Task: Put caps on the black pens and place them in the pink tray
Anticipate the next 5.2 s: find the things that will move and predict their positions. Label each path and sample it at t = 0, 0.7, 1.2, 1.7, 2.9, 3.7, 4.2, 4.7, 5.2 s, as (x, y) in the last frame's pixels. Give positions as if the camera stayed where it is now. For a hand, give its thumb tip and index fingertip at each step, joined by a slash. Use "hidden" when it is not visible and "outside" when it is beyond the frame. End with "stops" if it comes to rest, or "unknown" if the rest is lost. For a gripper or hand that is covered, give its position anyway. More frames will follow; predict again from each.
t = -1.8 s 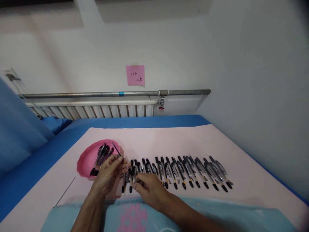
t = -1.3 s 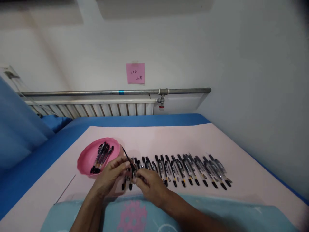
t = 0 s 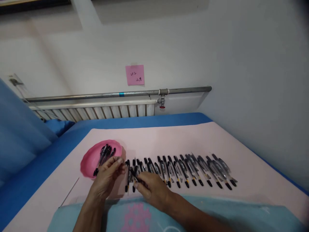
black pen with clear barrel: (137, 179) (139, 179) (139, 183) (139, 184) (134, 171) (136, 172) (136, 167) (134, 170) (130, 170)
left hand: (123, 160)/(122, 161) (131, 160)/(131, 160) (133, 161)/(133, 162) (132, 160)/(135, 161) (121, 155)/(121, 154) (123, 157)/(123, 158) unknown
right hand: (137, 183)/(144, 188) (137, 181)/(141, 187) (136, 182)/(140, 187) (136, 182)/(140, 187) (139, 177)/(139, 174) (138, 178)/(139, 179) (141, 173)/(140, 177) (139, 175)/(139, 179) (138, 176)/(137, 180)

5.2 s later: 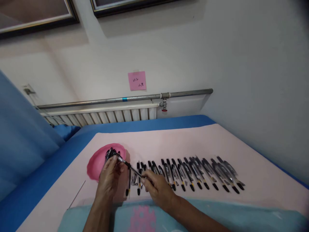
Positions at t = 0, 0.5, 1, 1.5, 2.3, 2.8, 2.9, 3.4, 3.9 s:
black pen with clear barrel: (135, 171) (133, 170) (131, 165) (111, 156) (111, 161) hidden hidden hidden hidden
black pen with clear barrel: (128, 181) (128, 181) (128, 181) (128, 181) (139, 180) (147, 178) (147, 178) (146, 184) (142, 182)
thin black ink refill: hidden hidden hidden hidden hidden hidden (128, 174) (127, 163) (124, 162)
clear and black pen cap: (117, 157) (122, 157) (124, 151) (112, 151) hidden hidden hidden hidden hidden
left hand: (119, 156)/(119, 156) (121, 157)/(121, 157) (126, 157)/(126, 157) (113, 155)/(113, 156) unknown
right hand: (143, 179)/(142, 182) (143, 180)/(142, 183) (142, 177)/(140, 178) (142, 179)/(140, 183) (143, 181)/(141, 184) (147, 170)/(147, 176) (147, 170)/(148, 176) (144, 177)/(144, 181) (141, 184)/(140, 186)

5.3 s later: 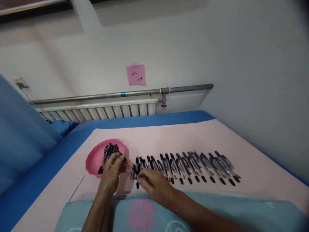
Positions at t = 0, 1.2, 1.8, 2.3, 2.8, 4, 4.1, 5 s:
black pen with clear barrel: (141, 177) (145, 173) (144, 171) (144, 171) (144, 172) (144, 172) (144, 172) (140, 167)
left hand: (125, 155)/(124, 157) (131, 178)/(132, 179) (134, 168)/(133, 170) (128, 165)/(127, 163) (130, 167)/(131, 167) (133, 157)/(135, 159) (135, 159)/(134, 162) (128, 155)/(126, 158)
right hand: (140, 180)/(139, 181) (143, 170)/(143, 172) (143, 173)/(142, 175) (143, 173)/(141, 175) (144, 173)/(142, 172) (143, 173)/(141, 177) (143, 173)/(141, 179) (145, 172)/(145, 174)

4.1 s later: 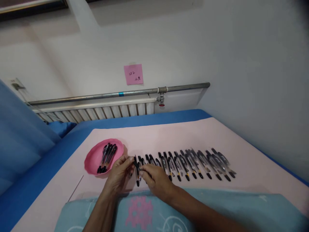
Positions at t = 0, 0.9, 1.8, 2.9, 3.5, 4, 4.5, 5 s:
black pen with clear barrel: (142, 170) (138, 165) (140, 167) (138, 166) (136, 166) (112, 153) (109, 153) (110, 150)
clear and black pen cap: (131, 171) (131, 171) (131, 171) (121, 155) (124, 156) (106, 143) (109, 144) hidden
left hand: (133, 158)/(132, 160) (126, 154)/(125, 157) (129, 155)/(129, 158) (121, 154)/(119, 153) (126, 156)/(124, 156) (115, 148)/(114, 147) (110, 148)/(110, 148) (115, 148)/(114, 149)
right hand: (142, 171)/(140, 177) (144, 170)/(143, 172) (144, 172)/(143, 173) (143, 172)/(140, 174) (143, 173)/(141, 174) (144, 168)/(143, 166) (146, 167)/(145, 168) (148, 167)/(146, 168)

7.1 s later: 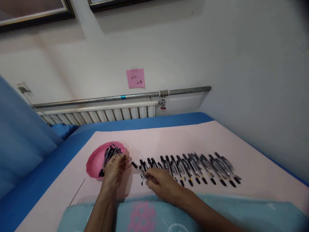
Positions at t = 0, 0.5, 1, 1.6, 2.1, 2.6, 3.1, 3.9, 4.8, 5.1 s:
black pen with clear barrel: (141, 172) (143, 172) (147, 164) (143, 169) (143, 170) (143, 171) (143, 172) (142, 172) stops
left hand: (124, 154)/(123, 154) (131, 156)/(129, 157) (143, 179)/(139, 180) (128, 159)/(128, 155) (126, 160)/(127, 156) (126, 163)/(127, 161) (126, 168)/(128, 167) (129, 159)/(127, 157) (130, 157)/(129, 157) (128, 154)/(131, 155)
right hand: (149, 181)/(146, 182) (150, 180)/(147, 181) (150, 171)/(148, 171) (152, 176)/(145, 175) (152, 176)/(146, 175) (153, 176)/(148, 177) (152, 175)/(150, 176) (150, 179)/(145, 179) (146, 178)/(145, 182) (145, 177)/(143, 182)

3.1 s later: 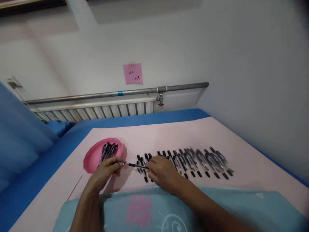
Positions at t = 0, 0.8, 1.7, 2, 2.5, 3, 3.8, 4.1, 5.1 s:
black pen with clear barrel: (141, 167) (139, 167) (137, 167) (137, 166) (137, 168) (137, 168) (139, 168) (139, 167) (146, 155)
left hand: (124, 164)/(126, 162) (126, 155)/(124, 153) (127, 153)/(127, 153) (125, 150)/(128, 150) (126, 151)/(126, 153) (128, 153)/(127, 153) (127, 153)/(126, 154) (125, 152)/(125, 152) (139, 163)/(137, 165)
right hand: (149, 169)/(147, 171) (147, 173)/(142, 173) (143, 173)/(142, 176) (142, 172)/(140, 176) (142, 173)/(140, 177) (142, 172)/(139, 176) (142, 173)/(139, 174) (144, 170)/(139, 172) (149, 158)/(148, 160)

